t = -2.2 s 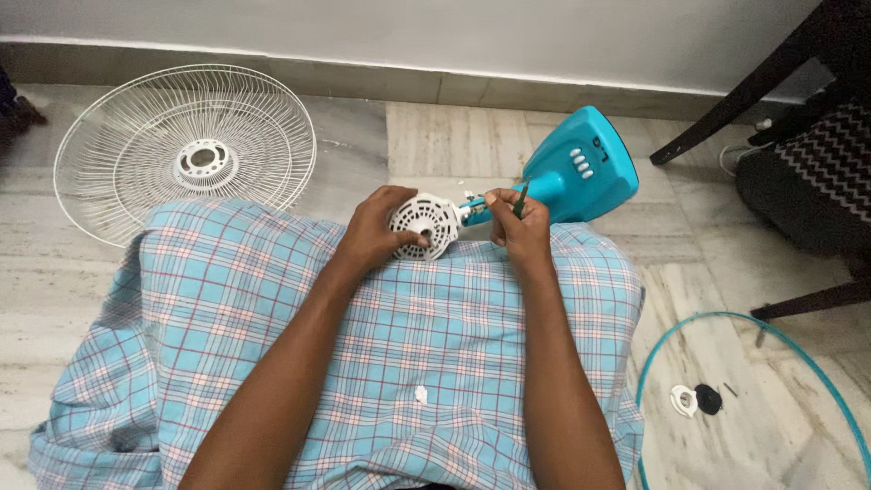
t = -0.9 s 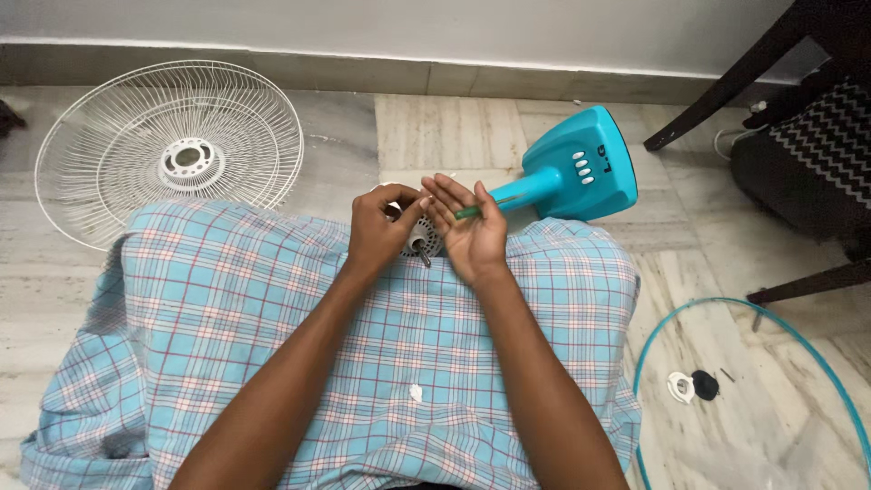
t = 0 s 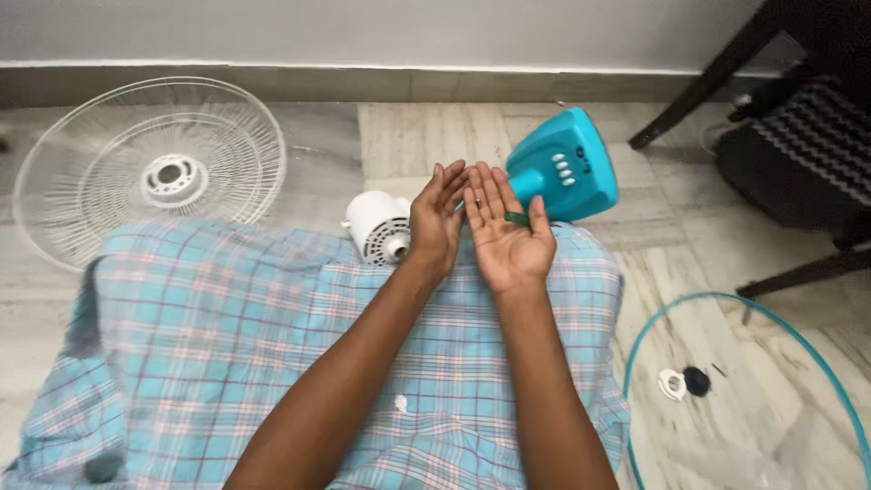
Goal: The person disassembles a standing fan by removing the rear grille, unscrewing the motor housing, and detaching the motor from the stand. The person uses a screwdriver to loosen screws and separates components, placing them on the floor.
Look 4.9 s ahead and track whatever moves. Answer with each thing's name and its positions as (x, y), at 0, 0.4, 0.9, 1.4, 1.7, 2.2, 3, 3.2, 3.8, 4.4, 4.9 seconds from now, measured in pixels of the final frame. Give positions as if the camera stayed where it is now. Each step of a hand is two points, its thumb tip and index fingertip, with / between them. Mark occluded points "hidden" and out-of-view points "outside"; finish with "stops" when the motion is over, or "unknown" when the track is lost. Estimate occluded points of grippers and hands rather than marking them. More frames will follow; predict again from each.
teal fan body with white motor housing: (521, 188) (521, 188) (521, 188) (521, 188) (521, 188) (521, 188) (488, 187) (486, 188) (484, 184) stops
green-handled screwdriver: (525, 220) (661, 288) (760, 402) (727, 409) (719, 403) (752, 341) (416, 207) (429, 216) (424, 226) (424, 225) (417, 223)
small metal screw: (478, 204) (613, 257) (715, 364) (690, 383) (685, 380) hidden hidden hidden hidden hidden hidden
left hand: (436, 168)/(464, 164) (556, 196)/(590, 201) (662, 280)/(682, 301) (666, 312)/(657, 333) (666, 315)/(654, 337) (686, 252)/(697, 271) (386, 227)/(371, 196) (383, 212)/(370, 190) (372, 189)/(365, 184) stops
right hand: (540, 194)/(494, 169) (684, 265)/(638, 227) (787, 389)/(744, 345) (748, 396)/(712, 361) (743, 393)/(708, 358) (742, 315)/(720, 324) (408, 210)/(407, 209) (420, 220)/(419, 217) (416, 225)/(420, 222) (415, 225)/(417, 220) (411, 224)/(412, 223)

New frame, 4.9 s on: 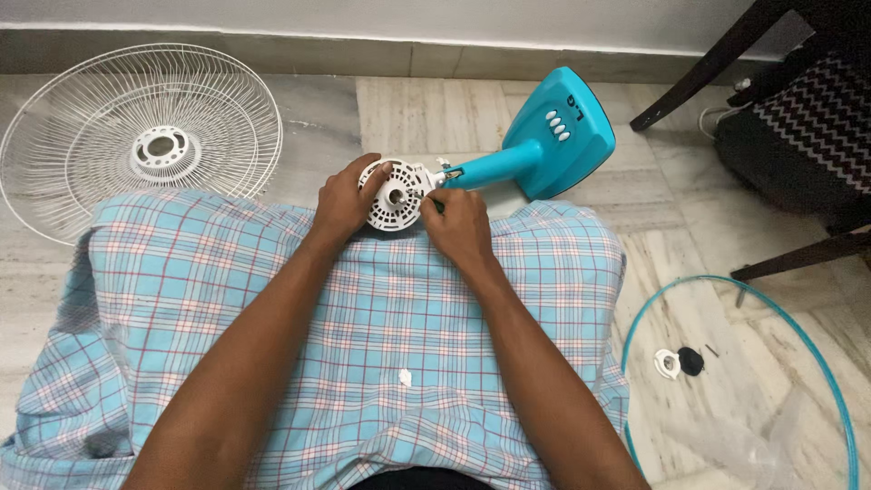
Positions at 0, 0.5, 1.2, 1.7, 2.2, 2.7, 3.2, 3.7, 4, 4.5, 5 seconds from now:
green-handled screwdriver: (431, 201) (412, 194) (422, 194) (412, 188) (416, 193) (403, 193) (410, 192) (415, 190) (415, 193) (429, 195) (432, 198)
right hand: (426, 201)/(426, 202) (422, 181)/(436, 185) (418, 190)/(434, 197) (417, 190)/(427, 186) (420, 177)/(435, 195) (414, 196)/(414, 190) (424, 180)/(434, 191) (420, 192)/(412, 182) (422, 186)/(435, 192) (422, 191)/(427, 194) (421, 191)/(425, 191)

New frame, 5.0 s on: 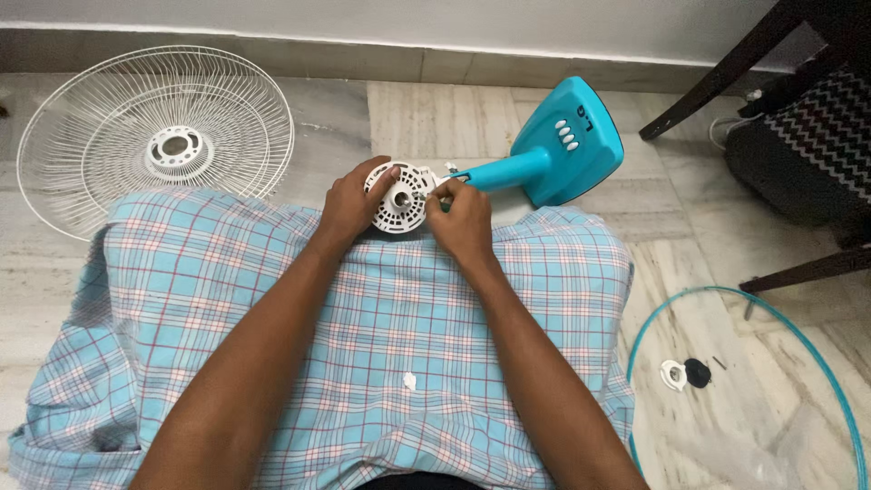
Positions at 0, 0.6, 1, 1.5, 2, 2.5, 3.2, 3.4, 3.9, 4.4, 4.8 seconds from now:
right hand: (431, 195)/(434, 196) (425, 201)/(435, 205) (432, 200)/(435, 198) (432, 200)/(442, 214) (427, 210)/(438, 217) (433, 202)/(442, 219) (427, 209)/(434, 212) (432, 208)/(436, 212) (434, 208)/(438, 210) (435, 209)/(440, 218) (434, 198)/(442, 208)

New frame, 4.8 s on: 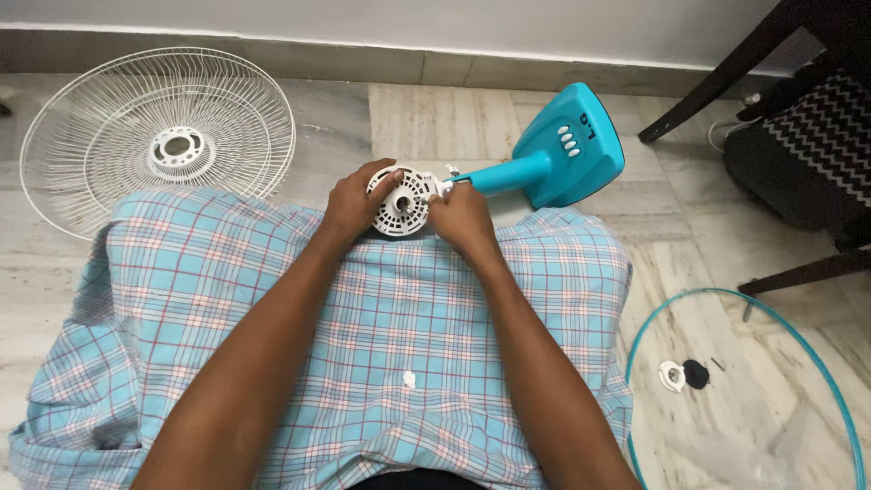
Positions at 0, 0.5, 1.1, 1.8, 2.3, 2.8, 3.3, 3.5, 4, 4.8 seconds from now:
right hand: (433, 196)/(441, 206) (427, 208)/(429, 210) (428, 211)/(435, 214) (437, 204)/(445, 224) (432, 214)/(432, 218) (434, 207)/(439, 219) (424, 206)/(427, 209) (433, 201)/(448, 218) (423, 208)/(432, 215) (430, 204)/(440, 217)

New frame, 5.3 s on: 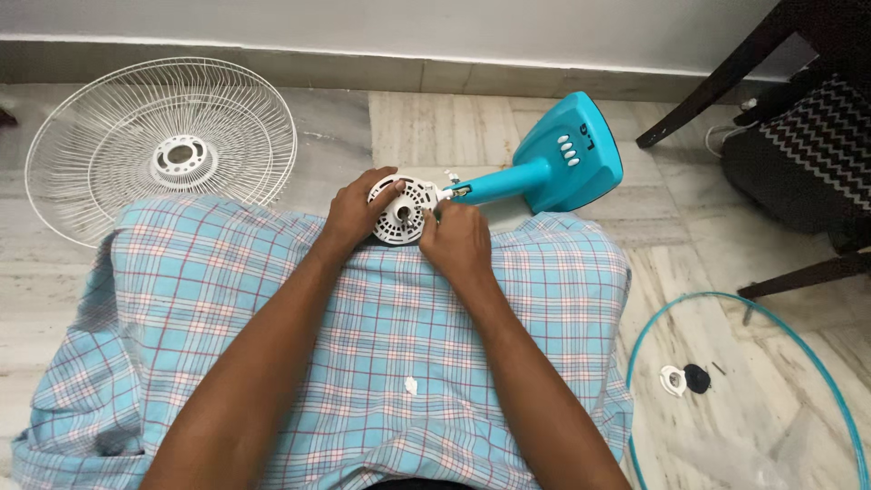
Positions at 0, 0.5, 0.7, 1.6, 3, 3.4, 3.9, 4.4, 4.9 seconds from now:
right hand: (426, 212)/(437, 220) (426, 211)/(438, 225) (429, 216)/(433, 218) (425, 211)/(438, 227) (431, 213)/(438, 230) (430, 218)/(434, 215) (440, 206)/(450, 232) (437, 220)/(439, 219) (429, 209)/(446, 221)

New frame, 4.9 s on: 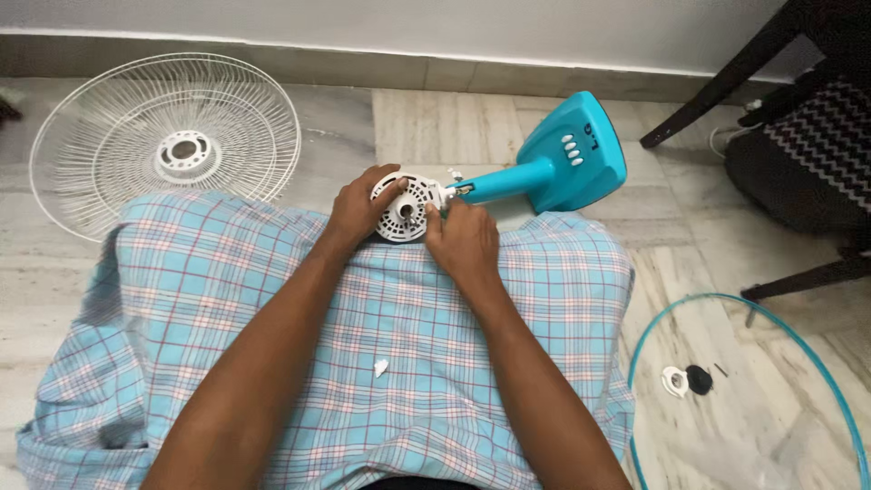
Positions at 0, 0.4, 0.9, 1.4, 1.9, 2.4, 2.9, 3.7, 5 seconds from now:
right hand: (430, 207)/(447, 219) (435, 205)/(448, 224) (434, 218)/(440, 218) (428, 211)/(436, 209) (430, 209)/(440, 217) (428, 208)/(445, 212) (436, 213)/(432, 208) (436, 214)/(431, 209) (432, 211)/(438, 219)

